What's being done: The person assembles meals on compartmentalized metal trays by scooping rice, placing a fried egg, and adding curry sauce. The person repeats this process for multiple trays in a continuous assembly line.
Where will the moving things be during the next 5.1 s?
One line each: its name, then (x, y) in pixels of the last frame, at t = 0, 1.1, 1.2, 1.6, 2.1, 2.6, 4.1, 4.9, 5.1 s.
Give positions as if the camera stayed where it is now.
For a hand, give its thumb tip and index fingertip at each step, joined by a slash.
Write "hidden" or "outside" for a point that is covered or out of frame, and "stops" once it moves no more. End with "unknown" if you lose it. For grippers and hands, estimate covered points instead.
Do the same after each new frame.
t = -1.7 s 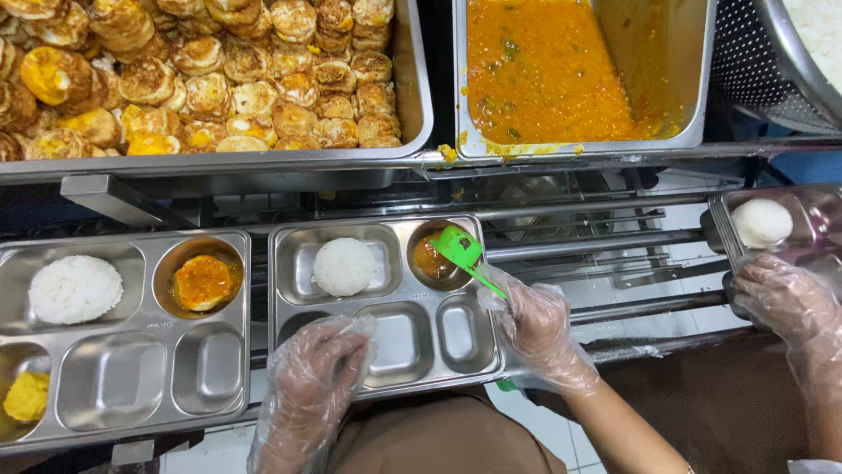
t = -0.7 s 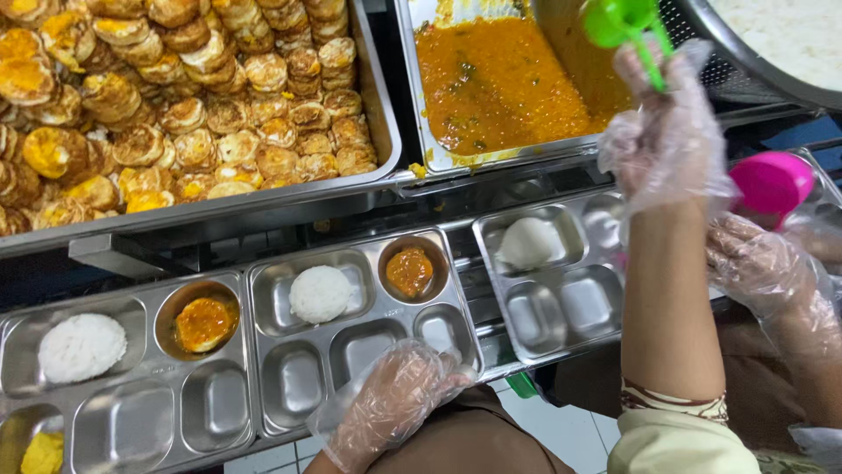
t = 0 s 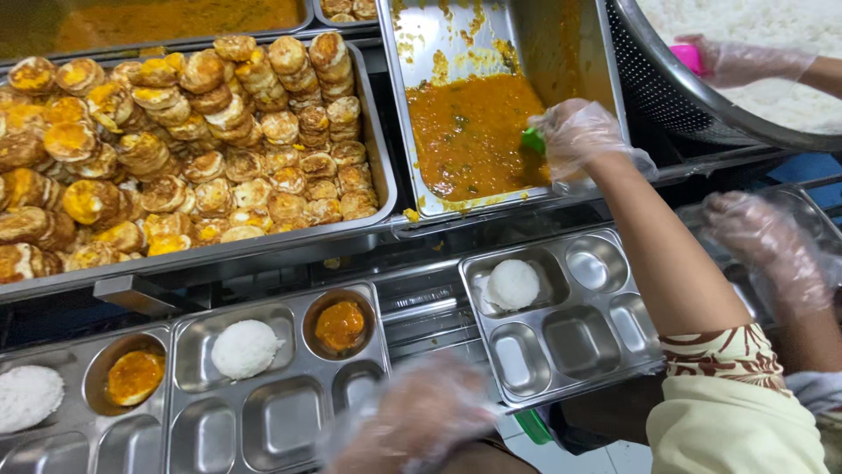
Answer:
green plastic scoop: (535, 137) (551, 130) (553, 133) (559, 132) (565, 133) (565, 119) (538, 248) (511, 191) (524, 103)
compartmentalized metal tray: (566, 316) (566, 316) (566, 316) (566, 316) (566, 316) (566, 316) (566, 316) (394, 336) (350, 355)
fried egg: hidden hidden hidden hidden (326, 110) (518, 273) (379, 304) stops
left hand: (480, 408)/(477, 375) (342, 179)/(327, 169) (356, 172)/(335, 169) (362, 183)/(366, 168) (355, 128)/(351, 101) (520, 274)/(505, 260) (485, 391)/(480, 381) (401, 396)/(396, 384) (358, 401)/(351, 395)
right hand: (535, 119)/(540, 127) (615, 129)/(591, 128) (615, 133)/(591, 131) (617, 134)/(595, 135) (622, 137)/(601, 133) (627, 122)/(602, 122) (551, 279)/(554, 257) (572, 199)/(549, 197) (577, 106)/(559, 109)

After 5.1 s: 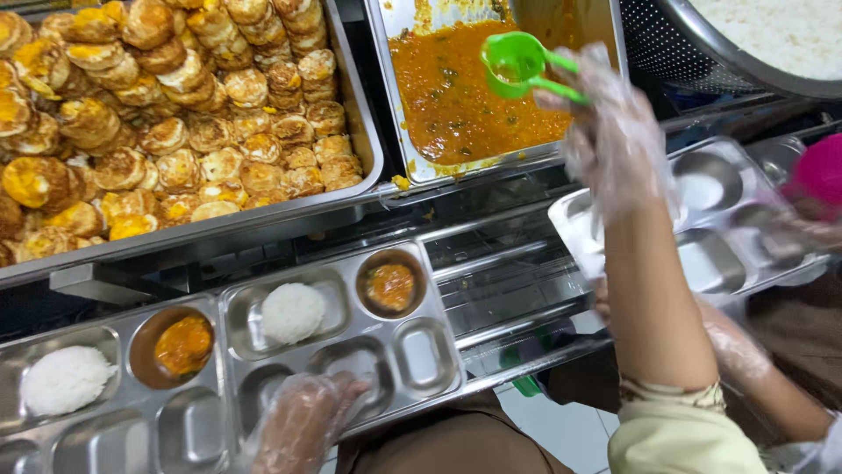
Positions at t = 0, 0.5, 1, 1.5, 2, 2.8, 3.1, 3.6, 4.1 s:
green plastic scoop: (517, 65) (472, 119) (483, 92) (536, 94) (545, 108) (553, 100) (552, 95) (572, 94) (504, 224)
compartmentalized metal tray: (339, 345) (311, 344) stops
compartmentalized metal tray: (684, 230) (684, 230) (536, 290) (507, 293) (507, 293) (507, 293) (507, 293) (507, 293) (432, 310)
fried egg: hidden hidden hidden hidden hidden (243, 100) (505, 206) (353, 306) (353, 306)
left hand: (351, 390)/(344, 385) (404, 399)/(395, 376) (506, 396)/(467, 378) (324, 210)/(311, 211) (308, 159)/(293, 134) (258, 93)/(268, 80) (503, 201)/(498, 200) (518, 336)/(532, 316) (443, 382)/(442, 372)
right hand: (578, 67)/(557, 70) (482, 91)/(490, 99) (524, 59)/(514, 78) (587, 100)/(579, 88) (602, 96)/(585, 99) (610, 95)/(594, 94) (615, 89)/(596, 89) (637, 94)/(613, 87) (551, 218)/(537, 215)

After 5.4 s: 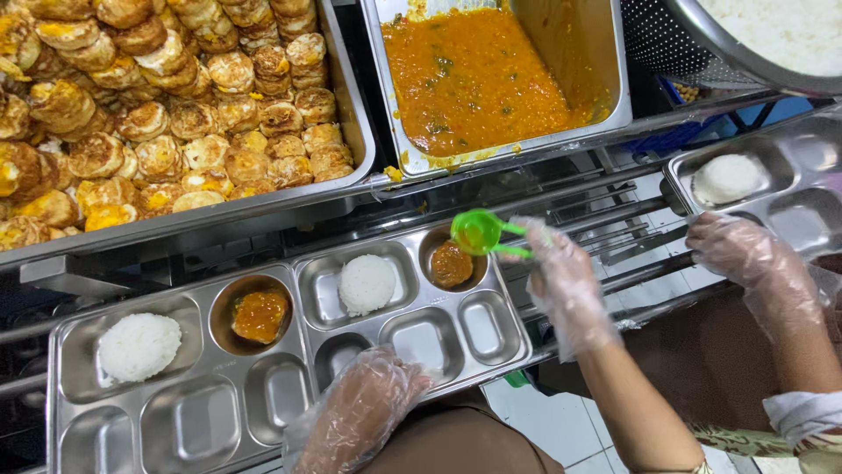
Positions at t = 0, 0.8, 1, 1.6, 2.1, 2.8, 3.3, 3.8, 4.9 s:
green plastic scoop: (480, 233) (454, 117) (449, 115) (468, 110) (510, 119) (503, 114) (526, 108) (517, 110) (545, 211)
compartmentalized metal tray: (410, 316) (296, 363) (295, 348) stops
compartmentalized metal tray: (770, 191) (770, 191) (770, 191) (525, 305) (504, 300) stops
fried egg: hidden hidden hidden hidden hidden (296, 102) (318, 90) (540, 248) (502, 243)
left hand: (417, 388)/(412, 376) (375, 400)/(378, 385) (508, 410)/(507, 374) (488, 403)/(478, 380) (316, 225)/(310, 209) (313, 123)/(310, 99) (332, 120)/(333, 94) (542, 284)/(548, 258) (433, 391)/(419, 383)
right hand: (529, 227)/(514, 226) (464, 85)/(469, 96) (480, 71)/(481, 89) (488, 66)/(495, 79) (567, 89)/(559, 103) (561, 83)/(542, 104) (584, 89)/(563, 101) (582, 95)/(560, 105) (573, 246)/(567, 216)

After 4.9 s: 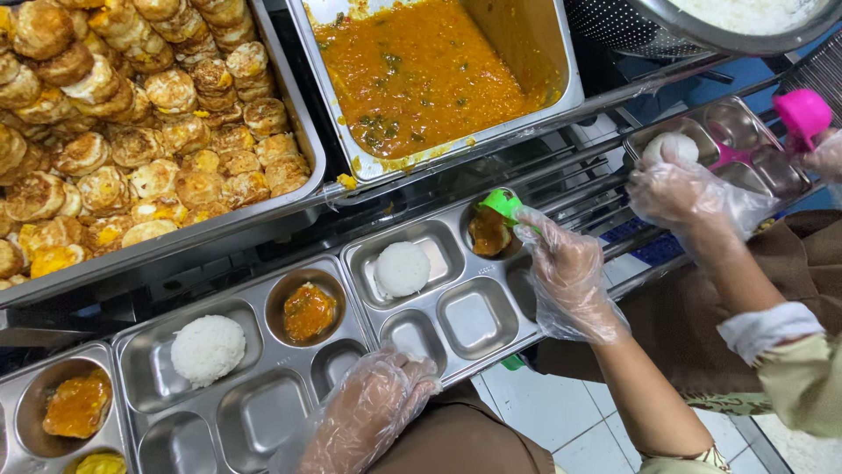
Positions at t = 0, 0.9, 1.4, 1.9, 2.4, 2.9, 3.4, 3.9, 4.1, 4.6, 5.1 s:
green plastic scoop: (501, 205) (515, 140) (514, 35) (517, 46) (559, 54) (517, 84) (491, 81) (472, 95) (464, 104) (492, 108) (517, 91)
compartmentalized metal tray: (454, 287) (450, 291) (424, 298) (280, 363) stops
compartmentalized metal tray: (717, 165) (717, 165) (717, 165) (717, 165) (717, 165) (717, 165) (599, 240) (528, 279) (508, 294) (482, 290) (482, 290)
left hand: (411, 397)/(397, 390) (406, 398)/(395, 392) (397, 398)/(386, 395) (386, 406)/(375, 406) (379, 410)/(368, 408) (452, 384)/(442, 374) (572, 345)/(563, 308) (491, 364)/(456, 355) (457, 386)/(434, 377) (280, 190)/(274, 165) (137, 51)/(76, 13)
right hand: (533, 238)/(522, 209) (575, 149)/(552, 143) (587, 44)/(567, 36) (582, 49)/(569, 51) (624, 53)/(611, 53) (555, 67)/(552, 66) (516, 61)/(513, 58) (500, 76)/(495, 73) (490, 83)/(486, 82) (521, 110)/(517, 92) (541, 109)/(545, 83)

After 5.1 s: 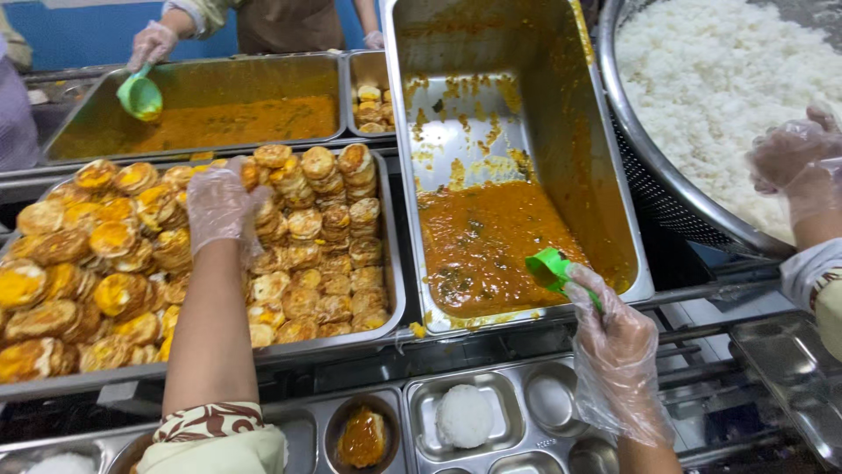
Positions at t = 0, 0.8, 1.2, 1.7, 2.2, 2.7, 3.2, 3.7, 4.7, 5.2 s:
green plastic scoop: (551, 270) (558, 247) (512, 246) (493, 256) (537, 275) (573, 370) (551, 380) (567, 388) (535, 306) (452, 299)
fried egg: (242, 175) (516, 405) (545, 390) (543, 397) (543, 397) (543, 397) (543, 397) (543, 397) (543, 397) hidden
left hand: (265, 188)/(235, 162) (503, 427)/(527, 390) (567, 436)/(544, 421) outside outside outside outside outside outside outside
right hand: (573, 290)/(578, 268) (595, 249)/(588, 237) (522, 232)/(524, 232) (512, 226)/(513, 232) (582, 251)/(569, 269) (617, 364)/(606, 365) (583, 389)/(581, 375) (590, 413)/(585, 397) (602, 341)/(586, 325) (475, 331)/(465, 316)

